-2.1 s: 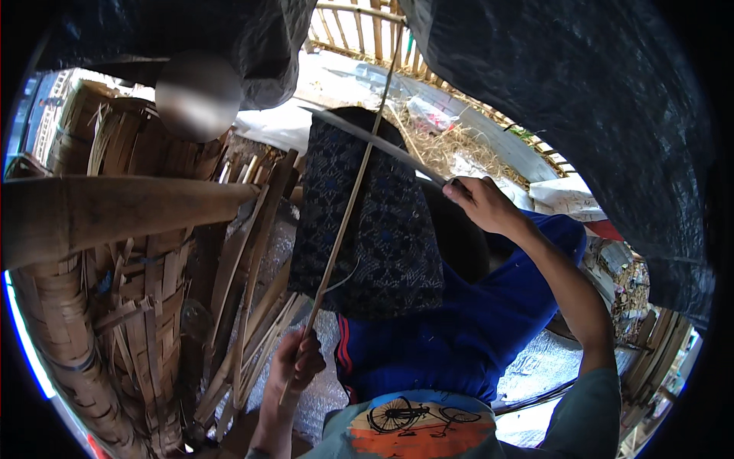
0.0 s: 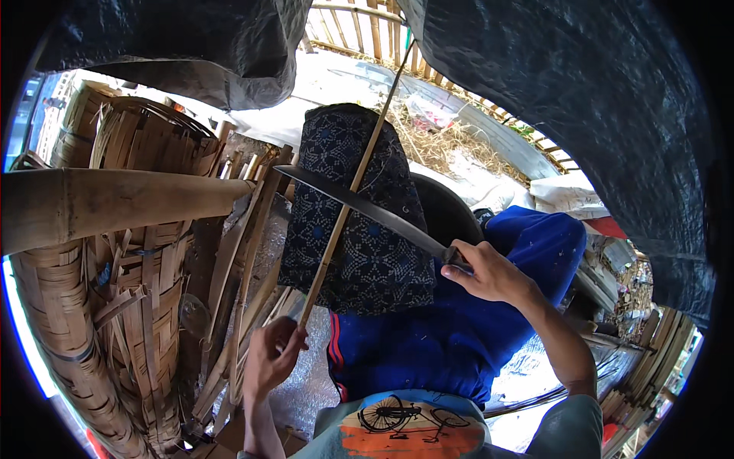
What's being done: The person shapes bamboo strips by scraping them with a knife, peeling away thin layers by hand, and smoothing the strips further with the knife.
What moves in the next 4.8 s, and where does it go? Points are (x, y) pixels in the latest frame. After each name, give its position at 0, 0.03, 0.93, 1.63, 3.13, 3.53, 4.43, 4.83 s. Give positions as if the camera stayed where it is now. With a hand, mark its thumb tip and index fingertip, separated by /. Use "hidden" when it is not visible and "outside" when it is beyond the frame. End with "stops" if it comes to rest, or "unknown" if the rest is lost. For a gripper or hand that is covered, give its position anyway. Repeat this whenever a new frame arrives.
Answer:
long machete knife: (376, 215) (376, 214) (401, 201) (385, 228) (426, 208) (427, 212) (391, 235) (399, 233)
thin bamboo strip: (352, 193) (353, 192) (359, 200) (354, 201) (349, 203) (348, 202) (344, 196) (346, 213)
left hand: (304, 326)/(304, 338) (305, 321)/(307, 333) (313, 325)/(315, 351) (305, 332)/(307, 354) (285, 317)/(272, 328) (286, 314)/(273, 323) (284, 307)/(272, 317) (292, 337)/(291, 357)
right hand: (444, 275)/(459, 264) (442, 274)/(457, 265) (460, 257)/(473, 254) (446, 279)/(454, 267) (471, 242)/(477, 261) (477, 273)/(472, 257) (460, 283)/(463, 262) (457, 277)/(461, 267)

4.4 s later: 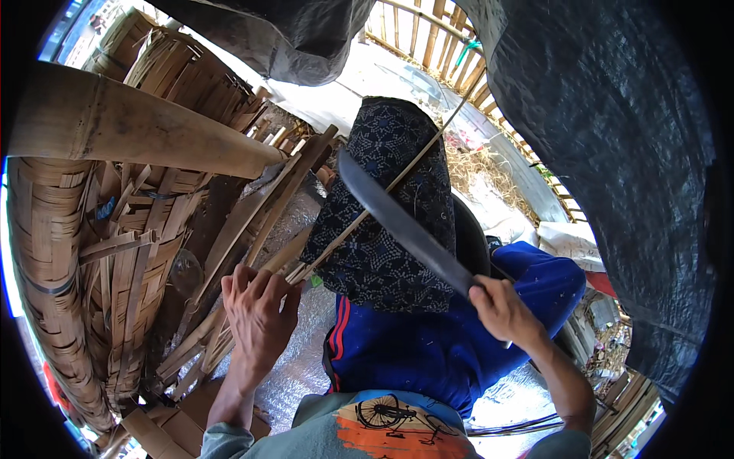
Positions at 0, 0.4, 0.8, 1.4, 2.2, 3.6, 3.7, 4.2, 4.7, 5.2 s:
long machete knife: (415, 239) (423, 238) (461, 220) (421, 249) (401, 260) (397, 264) (391, 266) (427, 248) (386, 282) (421, 251)
thin bamboo strip: (388, 189) (378, 207) (374, 213) (378, 206) (377, 203) (376, 203) (375, 205) (370, 213) (377, 206) (369, 217)
left hand: (298, 287)/(285, 294) (295, 318)/(287, 339) (289, 318)/(279, 327) (285, 314)/(276, 323) (289, 303)/(276, 314) (301, 294)/(285, 305) (302, 295)/(287, 305) (307, 293)/(291, 306) (311, 292)/(297, 301) (293, 315)/(286, 313)
right hand: (471, 299)/(476, 280) (470, 293)/(473, 284) (492, 270)/(494, 280) (479, 303)/(480, 308) (466, 307)/(472, 327) (458, 315)/(463, 332) (456, 322)/(457, 328) (460, 320)/(465, 318) (446, 340)/(446, 341) (462, 305)/(463, 311)

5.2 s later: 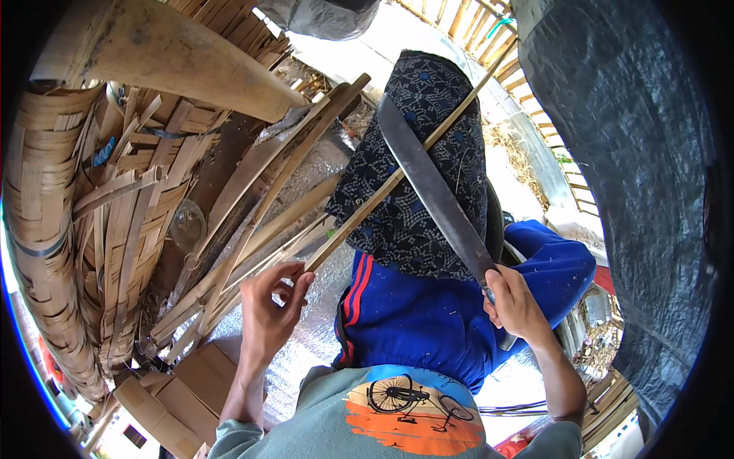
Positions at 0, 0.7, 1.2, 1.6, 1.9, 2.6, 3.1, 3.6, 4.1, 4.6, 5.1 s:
long machete knife: (447, 216) (467, 209) (413, 236) (402, 240) (398, 236) (449, 202) (449, 200) (429, 220) (459, 198) (429, 213) (463, 206)
thin bamboo strip: (401, 172) (399, 165) (398, 164) (398, 164) (401, 163) (389, 159) (409, 158) (424, 150) (428, 164) (446, 151) (456, 146)
left hand: (309, 274)/(301, 271) (291, 267)/(289, 261) (300, 254)/(294, 255) (300, 254)/(293, 255) (303, 252)/(298, 253) (299, 236)/(300, 222) (316, 231)/(327, 216) (322, 227)/(335, 218) (339, 224)/(352, 219) (343, 226)/(361, 216) (360, 226)/(364, 218)
right hand: (486, 276)/(483, 283) (501, 265)/(495, 291) (465, 302)/(463, 326) (459, 303)/(460, 327) (457, 300)/(458, 322) (488, 263)/(484, 290) (491, 269)/(482, 299) (479, 302)/(474, 331) (493, 271)/(479, 301) (476, 306)/(468, 336) (491, 284)/(480, 313)

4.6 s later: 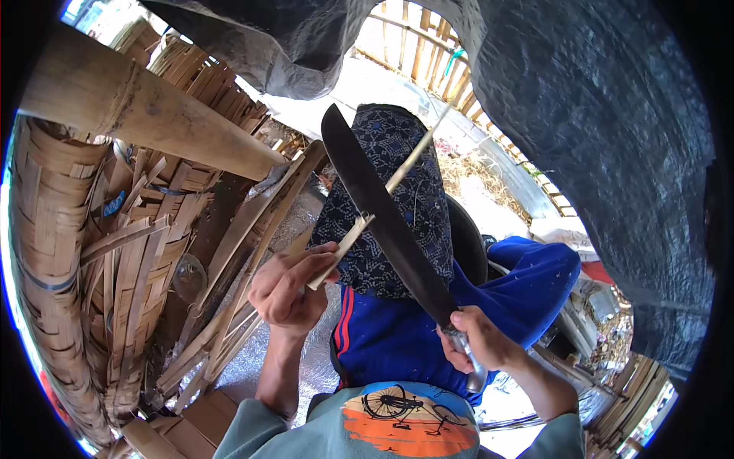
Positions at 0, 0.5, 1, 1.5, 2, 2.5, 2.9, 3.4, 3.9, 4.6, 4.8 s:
long machete knife: (396, 241) (425, 230) (505, 277) (451, 325) (344, 302) hidden hidden hidden hidden hidden hidden
thin bamboo strip: (393, 184) (405, 179) (382, 163) (378, 157) (362, 157) (357, 166) (374, 174) (387, 180) (414, 205) (450, 220) (449, 218)
small curled bamboo shaving: hidden hidden hidden hidden hidden hidden (333, 207) (356, 225) (402, 259) (452, 280) (451, 282)
left hand: (319, 258)/(330, 246) (334, 258)/(335, 249) (294, 244)/(290, 232) (285, 233)/(282, 233) (278, 232)/(276, 225) (290, 236)/(288, 231) (316, 255)/(312, 242) (330, 266)/(330, 252) (364, 222)/(378, 244) (445, 239)/(444, 258) (443, 237)/(444, 255)
right hand: (452, 315)/(452, 345) (465, 294)/(461, 323) (520, 343)/(515, 341) (501, 366)/(521, 353) (304, 325)/(307, 323) (299, 326)/(305, 325) (368, 236)/(372, 222) (363, 228)/(367, 221) (404, 259)/(408, 255) (448, 276)/(455, 274) (448, 279)/(453, 276)

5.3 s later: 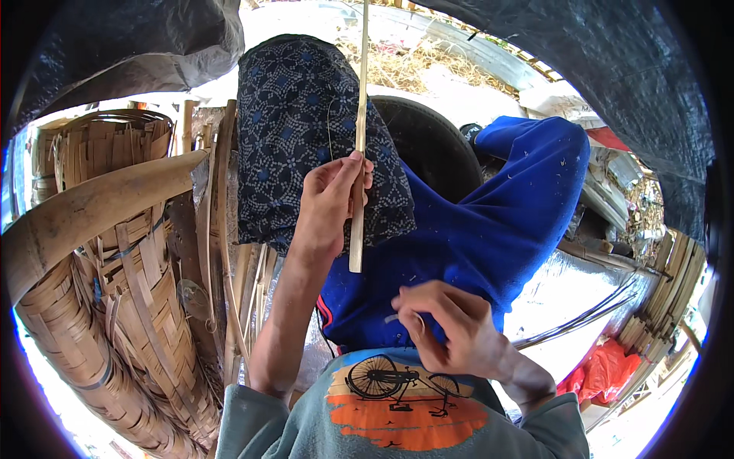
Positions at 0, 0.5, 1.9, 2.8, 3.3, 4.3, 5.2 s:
thin bamboo strip: (361, 126) (362, 118) (345, 146) (274, 156) (259, 160) (283, 139) (253, 154)
left hand: (357, 154)/(371, 170) (360, 163)/(375, 178) (188, 99)/(179, 75) (271, 369)/(262, 370) (265, 353)/(265, 340) (283, 212)/(281, 216) (262, 211)/(267, 213)
right hand: (410, 313)/(413, 308) (609, 190)/(611, 188) (328, 127)/(338, 138) (312, 28)/(311, 41) (256, 39)/(261, 47) (405, 41)/(389, 39) (253, 146)/(262, 142)

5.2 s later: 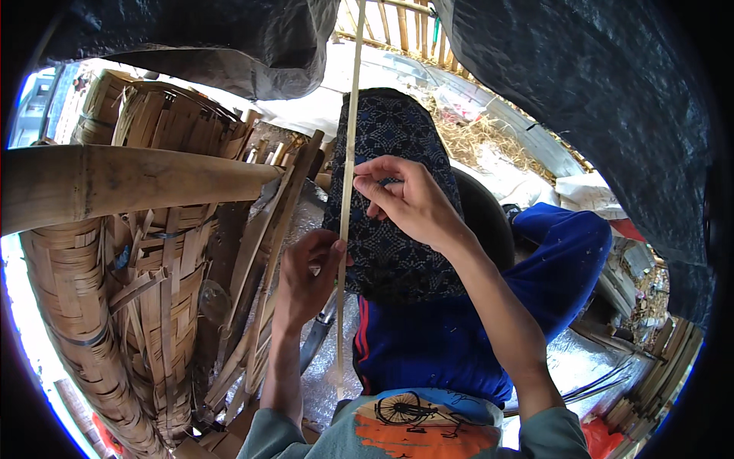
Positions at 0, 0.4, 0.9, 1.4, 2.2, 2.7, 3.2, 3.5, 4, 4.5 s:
thin bamboo strip: (347, 189) (374, 191) (385, 158) (430, 154) (442, 140) (406, 152) (431, 153) (440, 156) (430, 197) (383, 212)
left hand: (340, 242)/(339, 245) (347, 247)/(344, 250) (348, 274)/(345, 273) (351, 305)/(345, 302) (354, 310)/(356, 310) (356, 305)/(358, 306) (357, 299)/(357, 300) (332, 261)/(335, 254) (385, 248)/(386, 236) (367, 256)/(363, 238)
right hand: (358, 184)/(357, 181) (402, 160)/(398, 166) (533, 125)/(542, 108) (496, 24)/(465, 28) (515, 19)/(483, 19) (515, 26)/(497, 27) (486, 26)/(460, 32) (484, 30)/(460, 34) (501, 26)/(477, 26) (404, 31)/(397, 36)

